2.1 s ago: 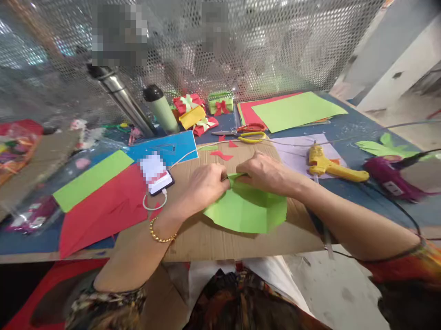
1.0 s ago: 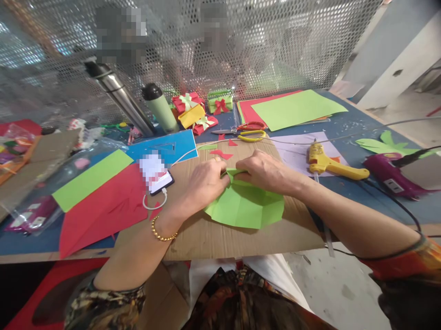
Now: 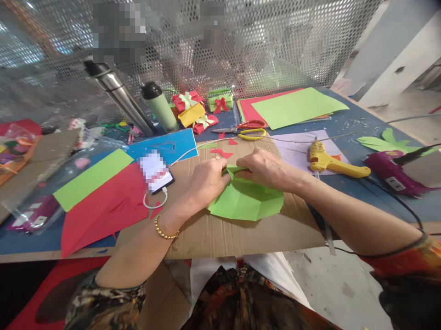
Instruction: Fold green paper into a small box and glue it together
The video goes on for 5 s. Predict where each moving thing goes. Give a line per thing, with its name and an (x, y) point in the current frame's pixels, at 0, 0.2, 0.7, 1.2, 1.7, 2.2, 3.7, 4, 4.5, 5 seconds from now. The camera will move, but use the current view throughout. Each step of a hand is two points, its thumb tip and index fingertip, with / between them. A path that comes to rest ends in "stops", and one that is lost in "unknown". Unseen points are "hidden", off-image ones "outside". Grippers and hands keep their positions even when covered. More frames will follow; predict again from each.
creased green paper sheet: (246, 197) (246, 199) (247, 197) (247, 199) (247, 199) (249, 200) (240, 200) (238, 202) (250, 205) (248, 208)
left hand: (223, 175)/(220, 178) (222, 175)/(219, 177) (220, 175)/(220, 176) (226, 174)/(220, 178) (223, 173)/(224, 177) (229, 173)/(225, 177) (223, 179)/(211, 185) (224, 180)/(212, 187) (225, 185)/(218, 192) (233, 182)/(220, 192)
right hand: (241, 172)/(249, 177) (241, 172)/(248, 178) (240, 173)/(251, 177) (238, 171)/(249, 178) (241, 169)/(249, 176) (238, 170)/(250, 179) (250, 174)/(257, 179) (251, 174)/(260, 181) (249, 180)/(258, 186) (249, 179)/(260, 188)

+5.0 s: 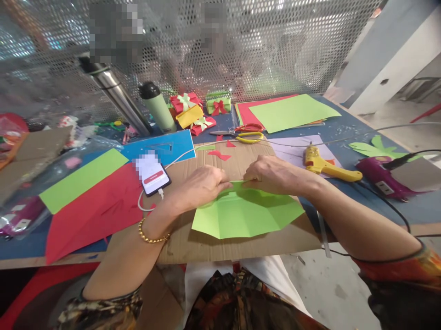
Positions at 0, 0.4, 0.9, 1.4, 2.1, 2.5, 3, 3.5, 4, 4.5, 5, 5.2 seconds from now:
creased green paper sheet: (245, 211) (246, 210) (243, 221) (240, 222) (240, 227) (243, 232) (242, 232) (243, 232) (242, 224) (240, 225) (235, 221) (235, 219)
left hand: (230, 185)/(217, 194) (222, 189)/(213, 195) (224, 197)/(215, 201) (221, 193)/(211, 201) (216, 195)/(211, 203) (220, 197)/(214, 205) (212, 193)/(207, 206) (223, 193)/(221, 202) (218, 191)/(216, 200) (214, 192)/(208, 202) (221, 189)/(213, 201) (219, 188)/(210, 199)
right hand: (247, 182)/(258, 191) (248, 182)/(258, 190) (245, 187)/(254, 194) (238, 186)/(250, 190) (250, 192)/(252, 197) (242, 202)/(247, 198) (247, 190)/(250, 200) (246, 190)/(248, 197) (256, 185)/(252, 195) (256, 184)/(253, 195) (242, 179)/(256, 183) (243, 180)/(249, 181)

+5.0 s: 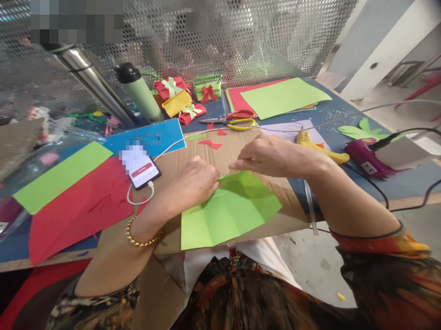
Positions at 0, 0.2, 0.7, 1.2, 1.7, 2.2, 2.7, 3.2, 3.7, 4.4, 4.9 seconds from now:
creased green paper sheet: (229, 209) (229, 208) (228, 209) (228, 211) (234, 213) (234, 215) (236, 211) (234, 212) (228, 210) (233, 212) (238, 210)
right hand: (234, 167)/(248, 171) (235, 168)/(242, 170) (239, 170)/(241, 176) (237, 176)/(237, 177) (240, 174)/(239, 180) (243, 178)/(239, 180) (244, 178)/(239, 181) (230, 174)/(232, 181) (229, 150)/(239, 158) (231, 178)/(234, 181) (233, 179)/(237, 182)

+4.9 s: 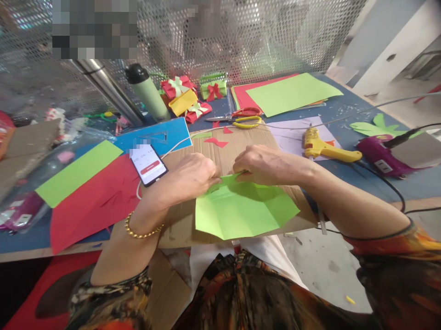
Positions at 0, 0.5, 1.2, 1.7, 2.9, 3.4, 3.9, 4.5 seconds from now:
creased green paper sheet: (243, 207) (241, 212) (239, 211) (244, 212) (246, 216) (244, 215) (253, 217) (243, 217)
left hand: (215, 179)/(204, 189) (213, 187)/(206, 192) (221, 182)/(206, 193) (219, 184)/(205, 191) (225, 179)/(213, 191) (223, 180)/(211, 192) (225, 193)/(214, 194) (211, 188)/(210, 196)
right hand: (239, 176)/(242, 180) (242, 175)/(244, 182) (241, 176)/(243, 182) (244, 174)/(243, 182) (234, 179)/(238, 182) (234, 169)/(248, 172) (246, 178)/(254, 186) (244, 184)/(245, 188)

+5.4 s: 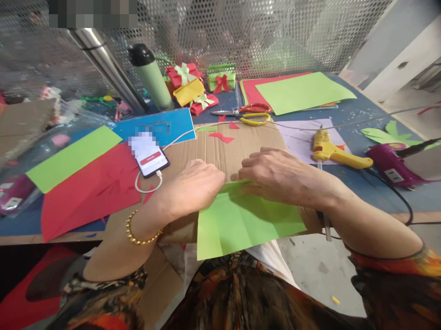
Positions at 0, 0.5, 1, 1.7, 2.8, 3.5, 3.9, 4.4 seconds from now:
creased green paper sheet: (246, 220) (244, 219) (246, 200) (249, 193) (241, 165) (243, 167) (242, 160) (238, 159)
left hand: (206, 185)/(208, 197) (214, 192)/(205, 195) (244, 157)/(241, 174) (232, 168)/(224, 176) (226, 153)/(235, 143) (225, 151)/(235, 144) (223, 149)/(232, 141) (220, 146)/(229, 139)
right hand: (248, 182)/(250, 185) (240, 182)/(239, 186) (247, 156)/(253, 170) (245, 135)/(244, 144) (244, 143)/(234, 142) (241, 135)/(235, 146) (247, 132)/(243, 133) (251, 134)/(240, 136)

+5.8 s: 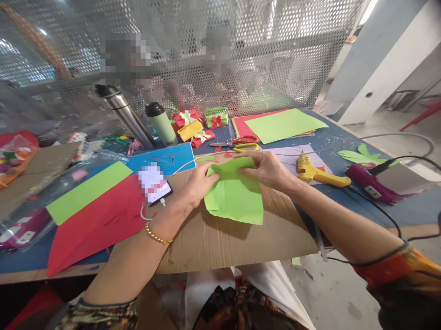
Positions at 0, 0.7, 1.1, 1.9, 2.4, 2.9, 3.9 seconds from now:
creased green paper sheet: (235, 191) (235, 193) (235, 192) (235, 199) (241, 207) (255, 236) (248, 228)
left hand: (221, 178)/(226, 167) (220, 175)/(227, 169) (218, 178)/(227, 169) (217, 180)/(228, 174) (238, 177)/(235, 174) (240, 206)/(227, 209) (239, 203)/(228, 205)

